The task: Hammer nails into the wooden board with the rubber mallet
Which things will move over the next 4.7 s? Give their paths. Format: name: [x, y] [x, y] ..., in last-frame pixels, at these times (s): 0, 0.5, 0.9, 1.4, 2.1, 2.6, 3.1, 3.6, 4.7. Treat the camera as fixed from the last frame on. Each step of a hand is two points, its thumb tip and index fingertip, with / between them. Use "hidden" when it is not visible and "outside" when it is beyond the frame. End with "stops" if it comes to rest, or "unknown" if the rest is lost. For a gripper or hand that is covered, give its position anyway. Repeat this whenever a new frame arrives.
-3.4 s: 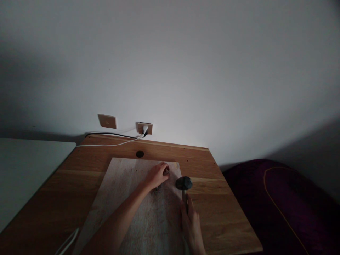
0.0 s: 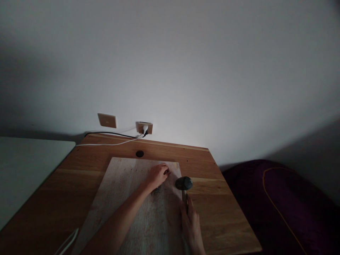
rubber mallet: [184, 192] [184, 192] [184, 192] [184, 193] [184, 192] [184, 192] [184, 192] [183, 192] [175, 177]
left hand: [168, 172]/[168, 174] [168, 172]/[169, 174] [168, 173]/[169, 174] [168, 172]/[169, 173] [168, 172]/[169, 173] [169, 172]/[168, 172] [169, 174]/[169, 171] [168, 176]/[171, 168] [170, 176]/[171, 166]
right hand: [183, 201]/[183, 194] [184, 200]/[183, 194] [183, 200]/[181, 195] [184, 200]/[182, 194] [183, 201]/[181, 195] [183, 201]/[181, 194] [183, 200]/[182, 194] [181, 198]/[182, 192] [171, 180]/[172, 175]

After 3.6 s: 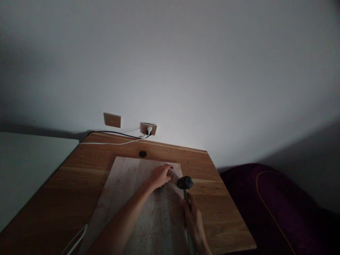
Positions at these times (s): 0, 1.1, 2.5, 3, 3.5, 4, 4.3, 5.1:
rubber mallet: [185, 191] [178, 177] [213, 172] [193, 172] [179, 178] [203, 196] [188, 194] [186, 195]
left hand: [170, 176]/[173, 169] [172, 177]/[173, 166] [171, 174]/[171, 171] [173, 178]/[172, 164] [175, 180]/[173, 161] [162, 179]/[167, 180] [158, 194]/[162, 191] [161, 185]/[164, 186]
right hand: [183, 197]/[184, 192] [175, 180]/[174, 175] [208, 183]/[201, 178] [190, 186]/[187, 190] [182, 190]/[178, 191] [199, 215]/[194, 219] [189, 211]/[182, 213] [191, 214]/[181, 209]

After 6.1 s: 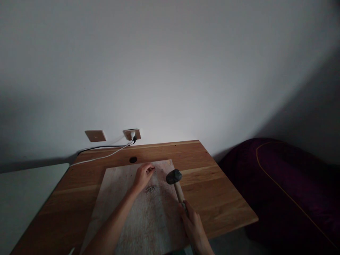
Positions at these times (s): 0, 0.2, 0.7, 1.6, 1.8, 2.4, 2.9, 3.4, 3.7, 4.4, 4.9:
rubber mallet: [177, 187] [178, 187] [178, 187] [177, 187] [177, 187] [176, 187] [168, 173] [160, 174] [161, 174] [165, 171] [161, 174]
left hand: [153, 170]/[155, 171] [153, 171]/[154, 172] [153, 171]/[154, 173] [155, 171]/[156, 171] [155, 171]/[154, 173] [155, 172]/[155, 171] [158, 176]/[156, 164] stops
right hand: [181, 204]/[176, 204] [180, 204]/[176, 204] [180, 203]/[176, 204] [179, 203]/[177, 203] [179, 203]/[177, 203] [178, 203]/[177, 204] [168, 188]/[169, 192] [163, 186]/[164, 188] [162, 187]/[164, 187] [164, 186]/[166, 186] [161, 186]/[163, 187]

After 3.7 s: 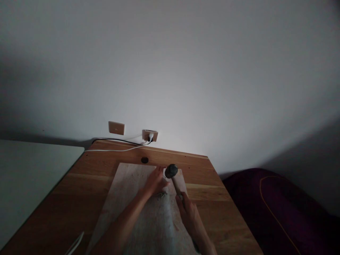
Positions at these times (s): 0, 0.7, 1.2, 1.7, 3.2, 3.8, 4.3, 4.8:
rubber mallet: [175, 182] [180, 180] [175, 181] [182, 184] [184, 197] stops
left hand: [168, 183]/[167, 169] [169, 182]/[168, 170] [169, 181]/[167, 168] [166, 178]/[167, 178] [154, 195]/[162, 193] [156, 184]/[159, 184] [159, 176]/[160, 177] [159, 176]/[161, 177]
right hand: [178, 195]/[174, 196] [181, 195]/[177, 196] [177, 194]/[174, 196] [184, 198]/[179, 201] [188, 218]/[183, 212] [187, 217]/[183, 212] [188, 216]/[182, 212] [190, 216]/[182, 212]

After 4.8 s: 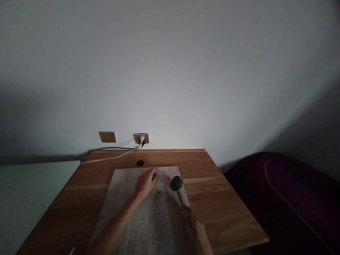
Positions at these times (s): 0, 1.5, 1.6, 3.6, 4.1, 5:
rubber mallet: [181, 193] [173, 180] [170, 177] hidden [173, 189] [172, 191]
left hand: [154, 177]/[156, 177] [155, 177]/[156, 177] [156, 179]/[157, 176] [157, 182]/[156, 169] [154, 178]/[156, 179] [158, 190]/[161, 193]
right hand: [185, 211]/[180, 208] [175, 196]/[174, 195] [171, 193]/[171, 191] unknown

